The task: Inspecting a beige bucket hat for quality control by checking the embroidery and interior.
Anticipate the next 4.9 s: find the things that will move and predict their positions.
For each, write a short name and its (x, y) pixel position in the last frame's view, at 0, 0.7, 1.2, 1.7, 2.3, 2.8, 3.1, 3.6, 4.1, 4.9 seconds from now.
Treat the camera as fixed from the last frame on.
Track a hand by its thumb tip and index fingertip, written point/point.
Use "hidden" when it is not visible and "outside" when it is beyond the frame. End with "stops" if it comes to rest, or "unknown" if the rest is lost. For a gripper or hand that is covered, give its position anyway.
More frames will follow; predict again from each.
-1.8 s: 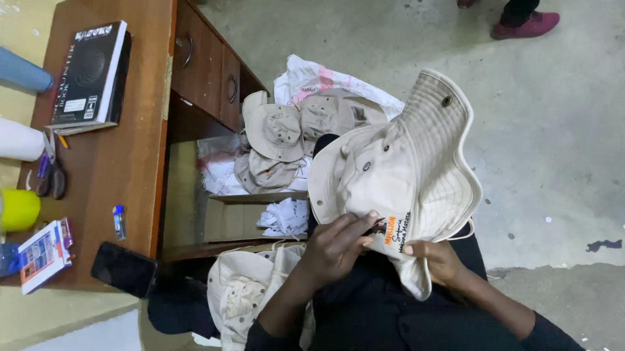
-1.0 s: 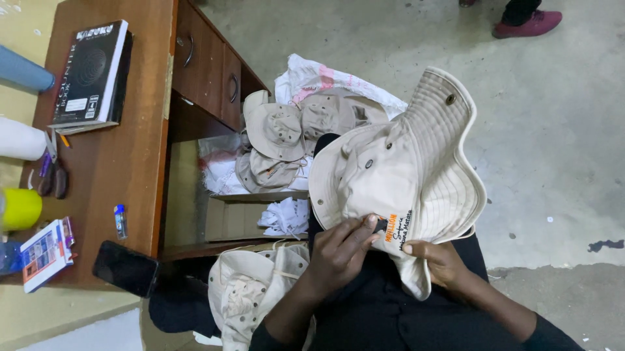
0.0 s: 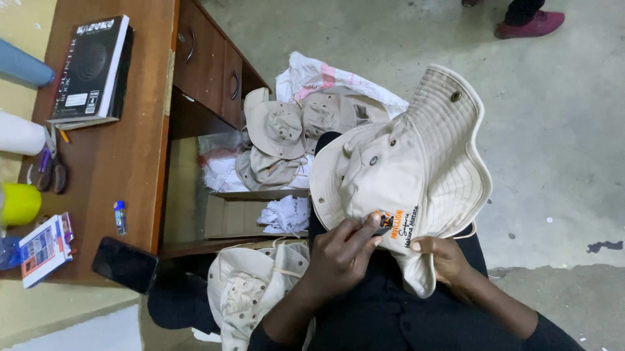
right hand: (415, 244)/(390, 232) (414, 246)/(388, 223) (414, 245)/(389, 229) (416, 244)/(387, 228) (412, 247)/(395, 231) (415, 244)/(401, 249) (411, 242)/(390, 220) stops

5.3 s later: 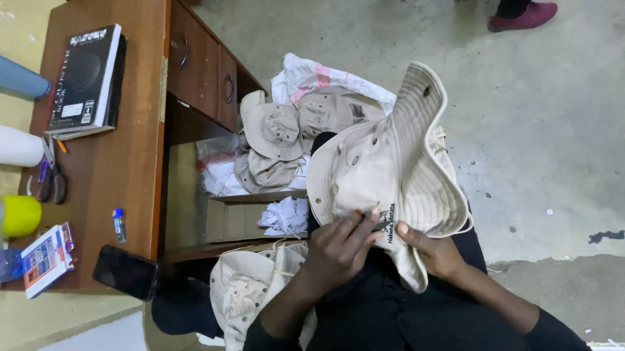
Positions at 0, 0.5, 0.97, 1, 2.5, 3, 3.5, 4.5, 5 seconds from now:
red thread snips: (378, 225) (369, 219) (361, 211) (360, 211) (356, 214) (354, 214) (355, 214) (358, 217) (363, 226)
left hand: (379, 232)/(376, 212) (372, 228)/(383, 210) (365, 224)/(382, 212) (363, 223)/(381, 213) (367, 223)/(380, 206) (372, 224)/(381, 204) (370, 220)/(381, 207) (358, 218)/(381, 201) (377, 233)/(383, 214)

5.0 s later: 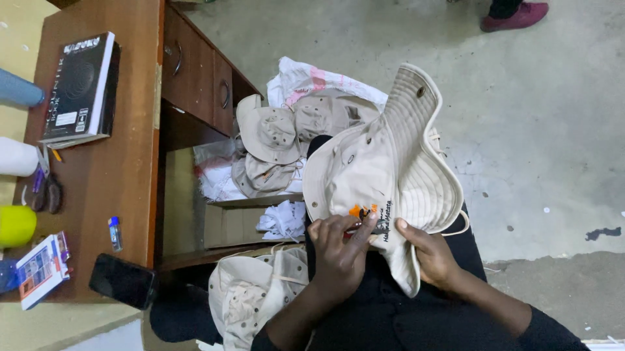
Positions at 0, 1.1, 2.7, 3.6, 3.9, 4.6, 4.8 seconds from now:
beige bucket hat with embroidered logo: (394, 178) (392, 182) (375, 184) (383, 177) (382, 179) (374, 155) (352, 195)
red thread snips: (354, 228) (348, 229) hidden hidden (118, 210) (104, 237) (104, 237)
left hand: (368, 236)/(374, 216) (364, 226)/(373, 219) (309, 192)/(306, 182) (221, 182)/(194, 175) (122, 212)/(115, 212) (342, 229)/(345, 214) (362, 196)/(369, 182)
right hand: (400, 222)/(382, 214) (399, 223)/(381, 211) (389, 211)/(386, 189) (415, 213)/(399, 200) (410, 213)/(401, 201) (377, 213)/(354, 201) (385, 222)/(380, 214)

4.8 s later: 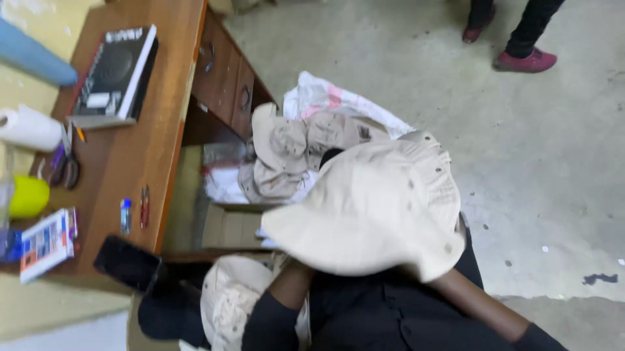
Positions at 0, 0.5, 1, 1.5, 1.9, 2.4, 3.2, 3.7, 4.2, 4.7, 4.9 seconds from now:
beige bucket hat with embroidered logo: (366, 208) (392, 186) (391, 194) (388, 188) (388, 194) (384, 197) (383, 184) (413, 200) (420, 194) (427, 197) (428, 195)
white embroidery backing paper: (386, 195) (400, 207) (394, 218) (384, 214) (383, 217) (389, 220) (379, 209) (380, 221) (396, 225) stops
left hand: (379, 207)/(386, 194) (387, 212)/(381, 217) (379, 212)/(377, 209) (376, 205)/(375, 208) (373, 208)/(374, 213) (379, 217)/(383, 218) (315, 205)/(323, 204) (353, 202)/(347, 203) (388, 213)/(387, 200) (372, 206)/(377, 191) (379, 203)/(376, 194)
right hand: (394, 238)/(389, 231) (399, 164)/(401, 168) (397, 219)/(398, 203) (388, 213)/(387, 202) (378, 217)/(381, 205) (380, 220)/(380, 215) (401, 197)/(406, 207) (403, 223)/(405, 218) (390, 210)/(383, 203) (387, 197)/(388, 194) (383, 198)/(384, 191)

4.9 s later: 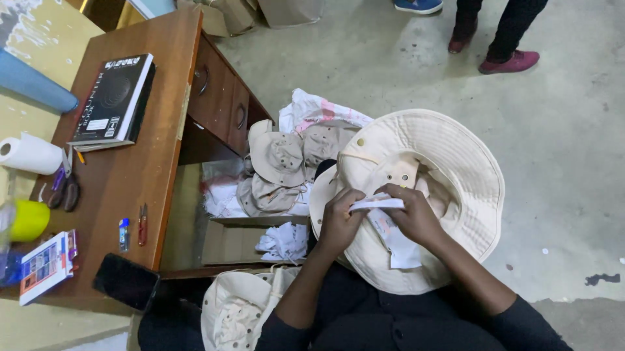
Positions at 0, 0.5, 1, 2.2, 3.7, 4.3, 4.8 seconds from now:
beige bucket hat with embroidered logo: (420, 199) (420, 199) (418, 201) (418, 225) (425, 219) (415, 235) (411, 239)
white embroidery backing paper: (391, 226) (386, 226) (384, 231) (384, 256) (395, 275) (407, 301) (395, 304)
left hand: (372, 208)/(369, 199) (356, 207)/(358, 206) (367, 215)/(375, 202) (379, 266)/(378, 264) (366, 248)/(369, 248) (382, 291)/(374, 298) (355, 303)/(352, 304)
right hand: (376, 203)/(377, 196) (381, 211)/(384, 196) (371, 225)/(372, 211) (382, 269)/(391, 266) (384, 256)/(384, 252) (393, 291)/(390, 291) (385, 290)/(375, 289)

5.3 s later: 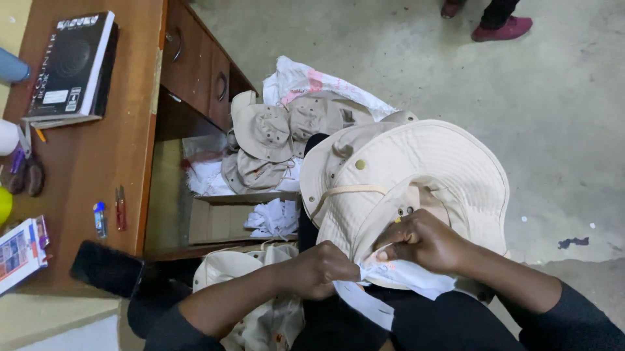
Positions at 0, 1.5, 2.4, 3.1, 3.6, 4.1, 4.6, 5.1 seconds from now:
beige bucket hat with embroidered logo: (415, 205) (360, 173) (361, 173) (367, 191) (362, 196) (358, 201) (360, 184) (359, 197)
white embroidery backing paper: (386, 281) (356, 170) (369, 137) (376, 173) (374, 183) (396, 200) (406, 294) (388, 200)
left hand: (342, 295)/(350, 298) (356, 180)/(344, 179) (361, 139)/(343, 137) (364, 172)/(362, 162) (354, 175)/(369, 164) (377, 190)/(377, 189) (399, 267)/(384, 263) (361, 201)/(395, 180)
right hand: (394, 234)/(390, 234) (381, 195)/(387, 202) (376, 167)/(366, 158) (398, 159)/(382, 153) (396, 167)/(382, 170) (388, 174)/(382, 183) (393, 154)/(392, 162) (399, 174)/(391, 164)

